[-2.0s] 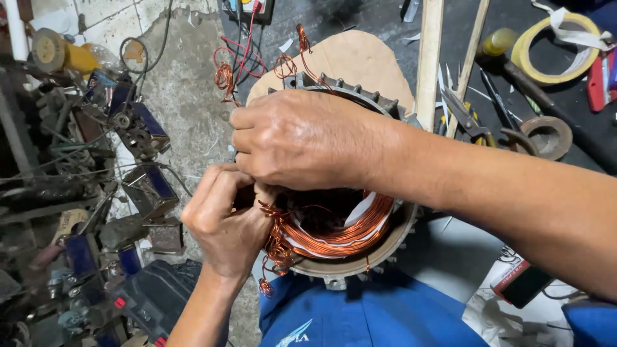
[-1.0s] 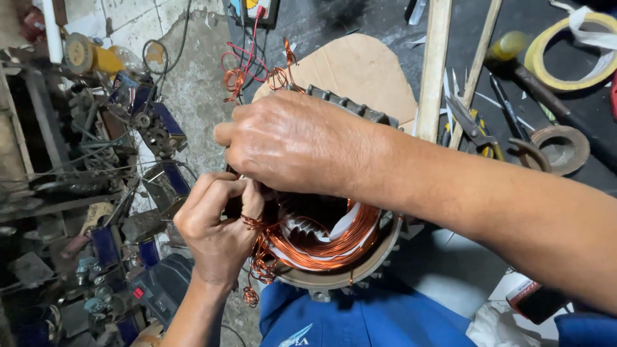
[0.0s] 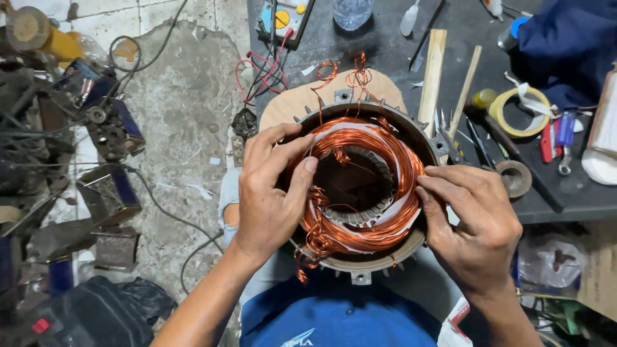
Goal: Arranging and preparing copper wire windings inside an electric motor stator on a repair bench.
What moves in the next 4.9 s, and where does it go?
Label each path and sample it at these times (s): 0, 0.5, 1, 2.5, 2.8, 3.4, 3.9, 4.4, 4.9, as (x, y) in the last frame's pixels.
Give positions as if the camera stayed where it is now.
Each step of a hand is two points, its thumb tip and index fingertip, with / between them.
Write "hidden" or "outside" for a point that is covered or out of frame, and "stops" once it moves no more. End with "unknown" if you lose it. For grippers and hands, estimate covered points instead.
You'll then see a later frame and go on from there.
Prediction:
motor stator with copper windings: (359, 187) (349, 186) (343, 185) (352, 188) (356, 181) (377, 181) (371, 180) (372, 187) (359, 185)
left hand: (311, 158)/(313, 138) (307, 127)/(305, 128) (297, 128)/(296, 126) (308, 124)/(304, 135) (307, 140)/(323, 126) (328, 154)/(332, 138) (323, 163)/(330, 135) (316, 172)/(325, 139) (331, 169)/(332, 121)
right hand: (420, 183)/(422, 179) (415, 184)/(415, 172) (401, 156)/(401, 156) (389, 157)/(399, 180) (404, 156)/(409, 172) (441, 180)/(427, 184) (437, 179)/(429, 182) (432, 173)/(427, 183) (429, 161)/(427, 157)

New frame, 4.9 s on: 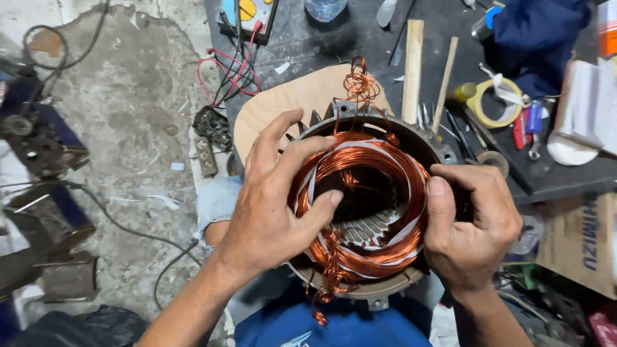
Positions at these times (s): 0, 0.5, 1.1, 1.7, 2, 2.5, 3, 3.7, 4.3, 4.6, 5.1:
motor stator with copper windings: (359, 202) (353, 201) (342, 195) (354, 203) (350, 211) (359, 206) (373, 213) (375, 210) (374, 209) (364, 211) (361, 208)
large metal scissors: (458, 165) (458, 165) (458, 165) (458, 165) (458, 165) (458, 165) (458, 165) (458, 165) (458, 165) (444, 157) (463, 152)
left hand: (334, 196)/(331, 142) (324, 165)/(343, 126) (321, 163)/(304, 99) (338, 167)/(344, 133) (330, 162)/(326, 159) (332, 165)/(332, 167) (327, 178)/(339, 165) (387, 101)/(376, 49) (421, 263)/(403, 214) (406, 276)/(382, 251) (407, 281)/(408, 228)
right hand: (440, 178)/(435, 172) (427, 189)/(420, 166) (369, 172)/(384, 127) (372, 170)/(389, 135) (390, 163)/(404, 158) (399, 166)/(409, 183) (527, 187)/(525, 181) (500, 188)/(501, 180) (466, 189)/(488, 171) (453, 175)/(460, 164) (453, 170)/(477, 151)

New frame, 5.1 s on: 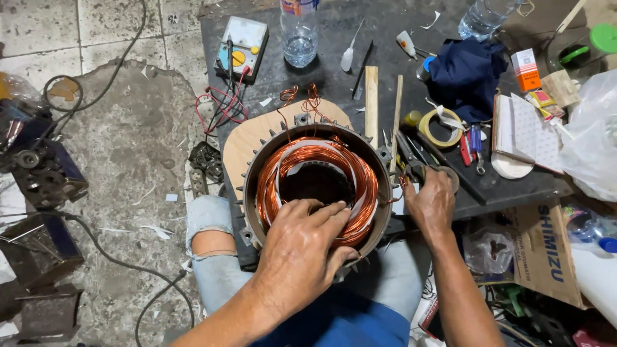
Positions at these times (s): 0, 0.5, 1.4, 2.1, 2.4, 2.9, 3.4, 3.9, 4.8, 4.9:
motor stator with copper windings: (316, 196) (314, 196) (305, 198) (288, 198) (285, 198) (287, 197) (294, 195) (304, 191) (312, 188) (313, 186)
large metal scissors: (415, 167) (442, 146) (418, 216) (372, 223) (371, 222) (378, 216) (379, 202) (378, 182) (384, 157) (383, 154)
left hand: (354, 253)/(351, 207) (351, 252)/(345, 198) (347, 255)/(340, 208) (310, 230)/(304, 215) (301, 229)/(300, 218) (295, 229)/(297, 221) (295, 230)/(297, 223) (298, 228)/(300, 223) (306, 129)/(321, 126) (305, 126)/(321, 123)
right hand: (410, 183)/(429, 167) (437, 166)/(462, 148) (414, 222)/(423, 226) (392, 244)/(423, 245) (392, 244)/(420, 246) (402, 238)/(423, 240) (405, 221)/(418, 226) (409, 200)/(420, 197) (422, 175)/(425, 169) (414, 173)/(426, 167)

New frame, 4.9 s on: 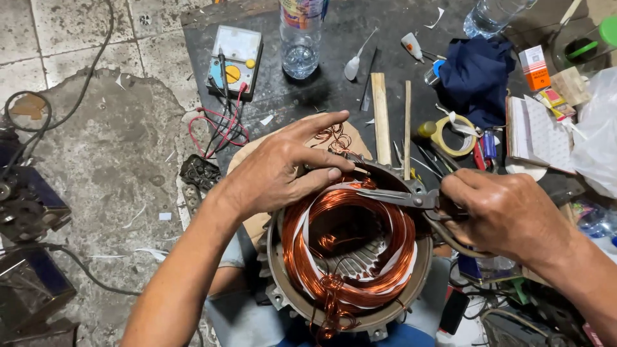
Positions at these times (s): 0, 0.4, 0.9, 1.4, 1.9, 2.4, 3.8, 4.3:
large metal scissors: (426, 200) (421, 195) (413, 190) (410, 181) (410, 183) (406, 189) (383, 169) (374, 164)
right hand: (450, 207)/(466, 204) (450, 193)/(456, 194) (439, 195)/(448, 187) (443, 168)/(443, 171) (446, 161)/(445, 174) (442, 180)/(442, 185) (404, 140)/(415, 153) (389, 136)/(401, 142)

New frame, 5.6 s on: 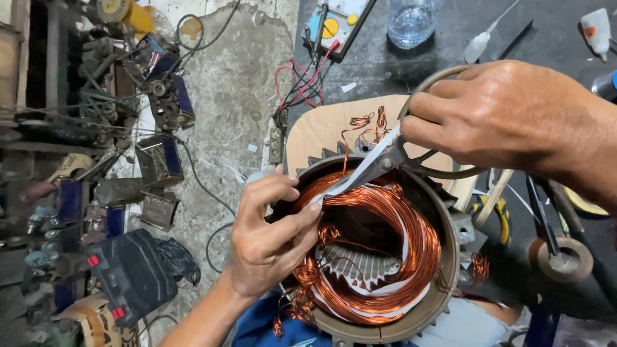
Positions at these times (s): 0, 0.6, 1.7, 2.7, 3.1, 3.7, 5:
large metal scissors: (397, 156) (384, 149) (361, 154) (344, 166) (337, 169) (318, 175) (315, 173)
white insulation paper strip: (364, 166) (364, 166) (364, 166) (364, 166) (364, 166) (364, 166) (227, 182)
left hand: (317, 219)/(318, 208) (310, 209)/(305, 212) (283, 212)/(288, 213) (280, 215)/(285, 214) (281, 201)/(287, 202) (285, 188)/(299, 172) (302, 225)/(299, 219)
right hand: (438, 102)/(441, 132) (413, 94)/(420, 119) (370, 102)/(398, 116) (337, 133)/(369, 126) (335, 127)/(369, 123) (313, 142)/(343, 124) (315, 169)/(352, 135)

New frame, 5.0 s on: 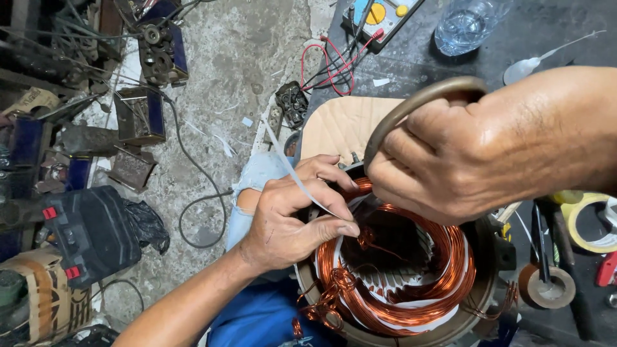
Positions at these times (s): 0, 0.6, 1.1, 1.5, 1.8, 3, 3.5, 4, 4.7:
motor stator with copper windings: (395, 255) (397, 253) (397, 253) (397, 253) (389, 258) (403, 235) (398, 233) (400, 252) (397, 242)
large metal scissors: (386, 178) (405, 199) (539, 172) (575, 315) (521, 295) hidden hidden hidden hidden
white insulation paper strip: (292, 173) (309, 198) (207, 182) hidden hidden hidden hidden hidden hidden
left hand: (354, 231)/(348, 222) (356, 249)/(352, 243) (268, 197)/(284, 214) (248, 157)/(242, 140) (395, 222)/(415, 198) outside/(389, 297) (393, 338)/(376, 305) outside/(429, 314) outside/(447, 317)
right hand: (390, 176)/(436, 145) (423, 196)/(469, 177) (569, 158)/(603, 167) (540, 316)/(557, 321) (497, 290)/(510, 295) (461, 317)/(436, 295) (472, 318)/(448, 288) (560, 290)/(544, 260) (471, 254)/(502, 249)

